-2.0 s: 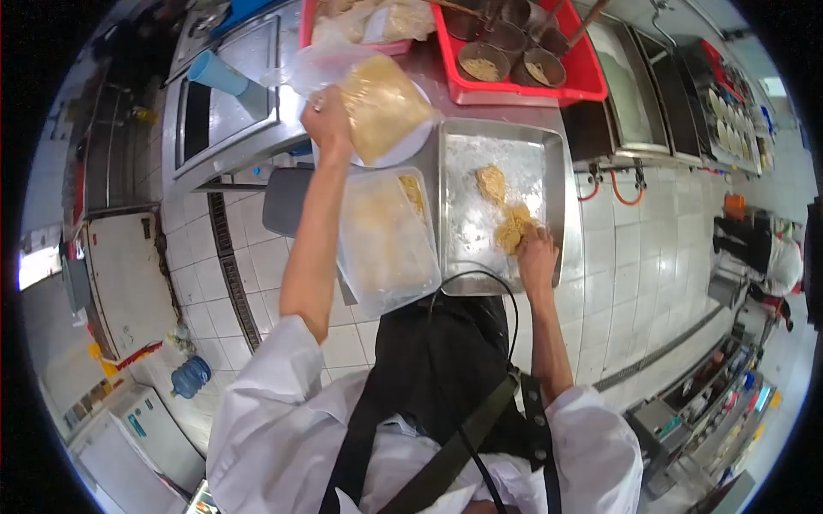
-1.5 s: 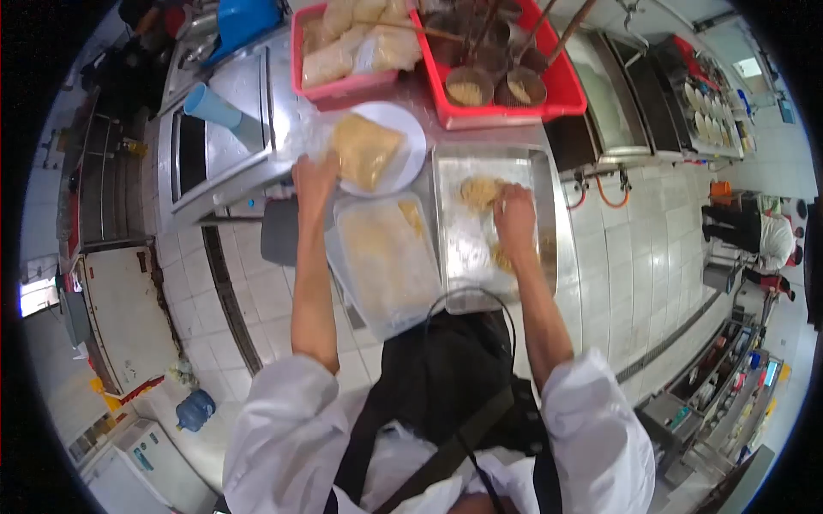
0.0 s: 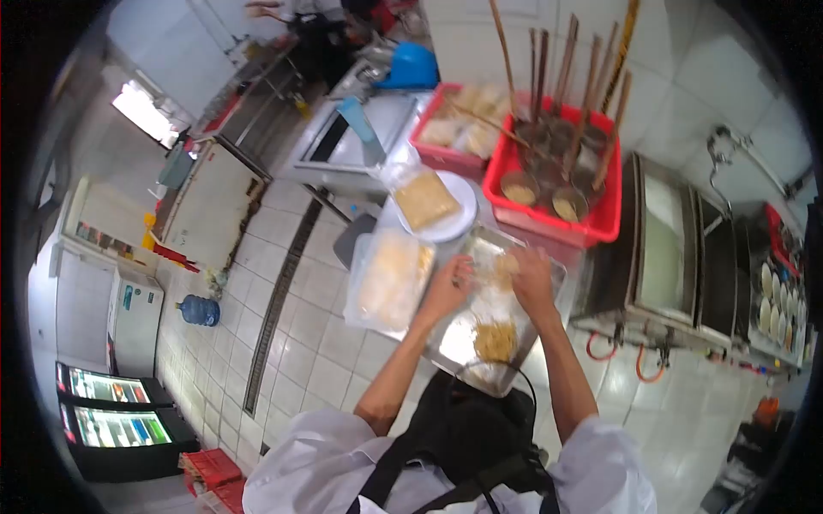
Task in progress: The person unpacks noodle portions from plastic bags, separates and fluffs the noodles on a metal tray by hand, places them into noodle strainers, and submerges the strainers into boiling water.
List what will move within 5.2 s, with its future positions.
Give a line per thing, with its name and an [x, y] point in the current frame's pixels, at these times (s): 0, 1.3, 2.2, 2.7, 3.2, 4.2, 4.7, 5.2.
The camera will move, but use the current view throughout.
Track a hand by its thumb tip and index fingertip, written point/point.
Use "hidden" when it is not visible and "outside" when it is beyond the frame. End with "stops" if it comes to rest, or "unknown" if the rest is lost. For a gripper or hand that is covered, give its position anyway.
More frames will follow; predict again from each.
darker yellow noodle portion: [495, 341] [495, 341] [495, 341] [492, 341] [467, 317] [472, 320] [473, 320] [465, 322]
left hand: [476, 280]/[471, 258] [493, 280]/[498, 254] [508, 287]/[512, 263] [471, 308]/[477, 279] [458, 323]/[470, 309] [467, 331]/[470, 306] [458, 330]/[452, 323] [457, 311]/[458, 311]
right hand: [514, 269]/[511, 255] [513, 264]/[520, 261] [520, 280]/[515, 265] [500, 348]/[509, 329] [496, 333]/[498, 320] [507, 330]/[509, 322] [502, 336]/[512, 325] [502, 338]/[505, 337]

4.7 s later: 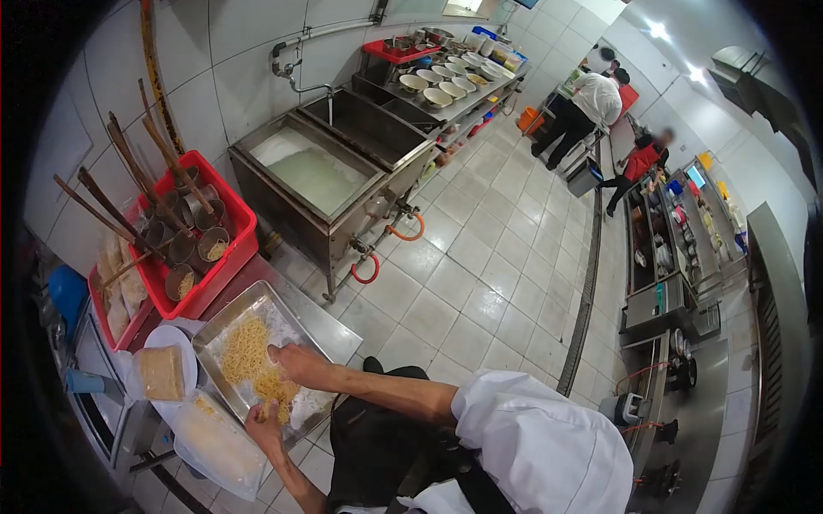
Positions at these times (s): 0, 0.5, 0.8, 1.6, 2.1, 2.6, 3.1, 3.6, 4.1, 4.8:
darker yellow noodle portion: [273, 387] [272, 395] [266, 389] [249, 395] [250, 368] [248, 366] [265, 389] [264, 382] [256, 380] [269, 379]
left hand: [274, 405]/[267, 408] [254, 400]/[256, 399] [265, 402]/[249, 392] [241, 379]/[249, 376] [274, 386]/[259, 376] [273, 384]/[257, 370] [277, 400]/[254, 393] [281, 390]/[265, 375] [260, 382]/[253, 369] [280, 395]/[263, 388]
right hand: [282, 371]/[276, 357] [285, 372]/[286, 368] [282, 371]/[281, 366] [246, 381]/[244, 373] [229, 354]/[226, 342] [216, 340]/[218, 336] [276, 375]/[259, 365] [270, 381]/[242, 363] [257, 369]/[246, 360] [252, 363]/[246, 355]

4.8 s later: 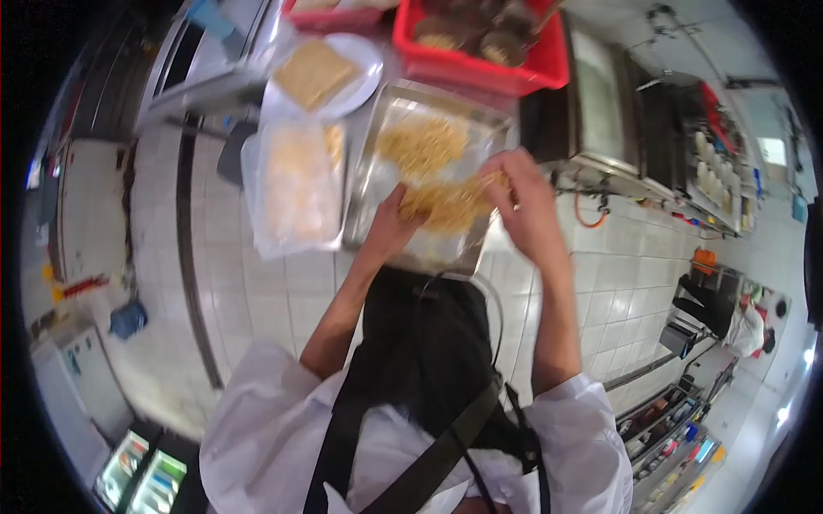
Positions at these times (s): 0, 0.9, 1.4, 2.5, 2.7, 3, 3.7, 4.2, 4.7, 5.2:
pale yellow noodle portion: [422, 144] [422, 144] [422, 144] [423, 139] [422, 149] [435, 173] [435, 205] [430, 248] [434, 243] [438, 240]
darker yellow noodle portion: [450, 203] [440, 237] [548, 122] [513, 32] stops
left hand: [425, 217]/[415, 194] [414, 221]/[419, 212] [536, 90]/[546, 110] [460, 119]/[450, 103] [424, 176]/[417, 153] [403, 176]/[393, 156] [429, 218]/[423, 202] [409, 230]/[411, 221] [420, 239]/[423, 229] [420, 244]/[426, 226]
right hand: [487, 189]/[489, 176] [441, 246]/[432, 222] [546, 122]/[541, 95] [546, 60]/[538, 56] [441, 157]/[426, 139] [455, 168]/[442, 141] [437, 233]/[426, 200] [440, 244]/[424, 216] [444, 235]/[422, 215] [445, 255]/[432, 225]

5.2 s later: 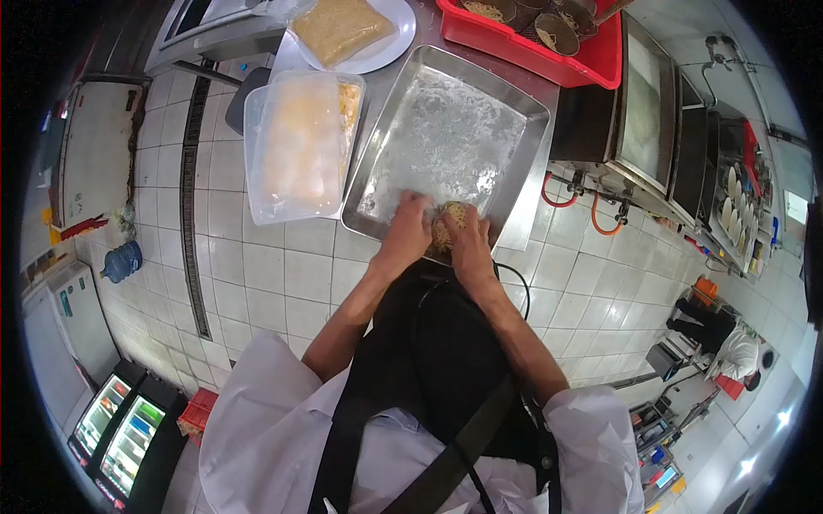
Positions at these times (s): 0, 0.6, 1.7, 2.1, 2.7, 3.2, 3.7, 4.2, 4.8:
pale yellow noodle portion: [449, 225] [442, 216] outside outside outside outside outside hidden hidden
darker yellow noodle portion: [569, 19] [569, 19] [569, 19] [569, 19] [569, 19] [569, 19] [593, 26] [749, 146] [703, 137]
bunch of long-handled noodle strainers: [534, 19] [534, 19] [534, 19] [545, 16] [551, 15] [538, 10] [573, 12] [730, 164] [701, 151]
left hand: [430, 228]/[439, 210] [424, 197]/[426, 189] outside outside outside outside outside unknown
right hand: [454, 244]/[446, 209] [443, 235]/[442, 203] [578, 2]/outside [634, 17]/[644, 9] [628, 8]/[628, 5] outside unknown

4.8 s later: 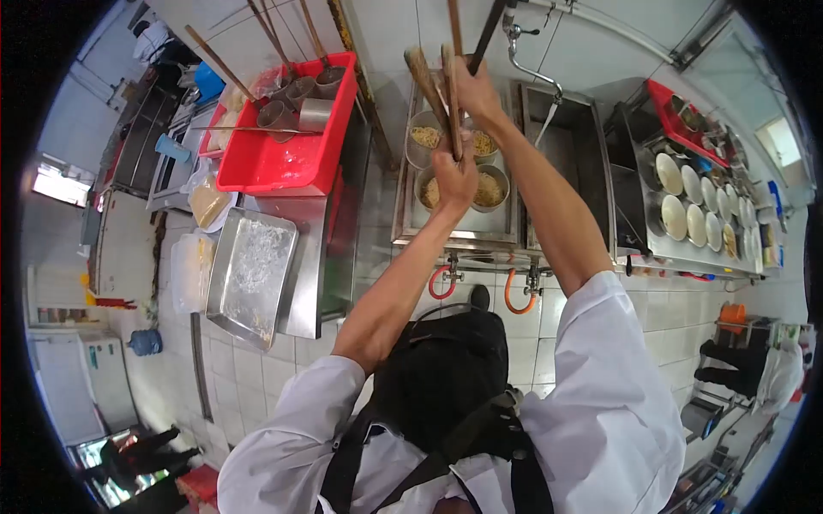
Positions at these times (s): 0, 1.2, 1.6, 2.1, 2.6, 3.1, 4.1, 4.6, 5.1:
bunch of long-handled noodle strainers: [457, 164] [494, 173] [464, 159] [415, 168] [413, 172] [417, 177] stops
thin metal stirring utensil: hidden [629, 216] [525, 201] hidden hidden hidden hidden hidden hidden
left hand: [468, 134]/[469, 140] [498, 147]/[486, 156] [511, 132]/[504, 138] [497, 150]/[501, 145] [496, 153]/[499, 142] [499, 156]/[503, 145] [503, 155]/[506, 144] [501, 152]/[505, 143] [500, 147]/[502, 142]
right hand: [441, 58]/[445, 77] [641, 224]/[640, 227] [544, 202]/[544, 205] [507, 203]/[507, 196] [490, 203]/[487, 193] [492, 199]/[483, 184] [500, 200]/[494, 190] [490, 201]/[488, 194] [501, 203]/[502, 202]

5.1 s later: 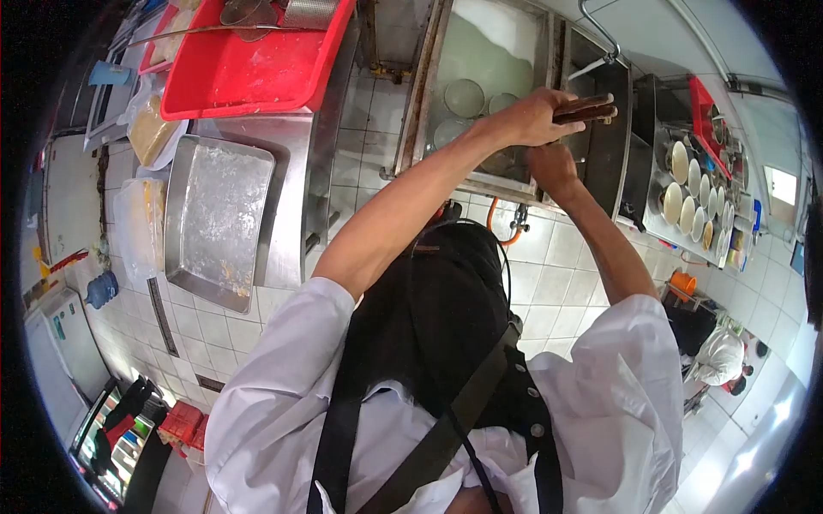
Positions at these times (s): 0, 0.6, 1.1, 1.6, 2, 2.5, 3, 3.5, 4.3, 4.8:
thin metal stirring utensil: hidden hidden hidden hidden hidden hidden hidden hidden [593, 166] [529, 113]
left hand: [586, 125]/[580, 112] [577, 126]/[551, 114] [566, 124]/[550, 113] [571, 137]/[548, 123] [569, 141]/[554, 119] [569, 147]/[560, 128] [576, 142]/[561, 114] [574, 143]/[560, 109] [534, 96]/[522, 94] [563, 143]/[556, 126]
right hand: [539, 160]/[539, 158] [484, 144]/[484, 137] [468, 135]/[462, 119] [460, 141]/[453, 121] [463, 142]/[460, 126] [477, 140]/[471, 122] [471, 136]/[467, 119] [469, 133]/[467, 119] [600, 169]/[595, 168] [540, 115]/[546, 115]

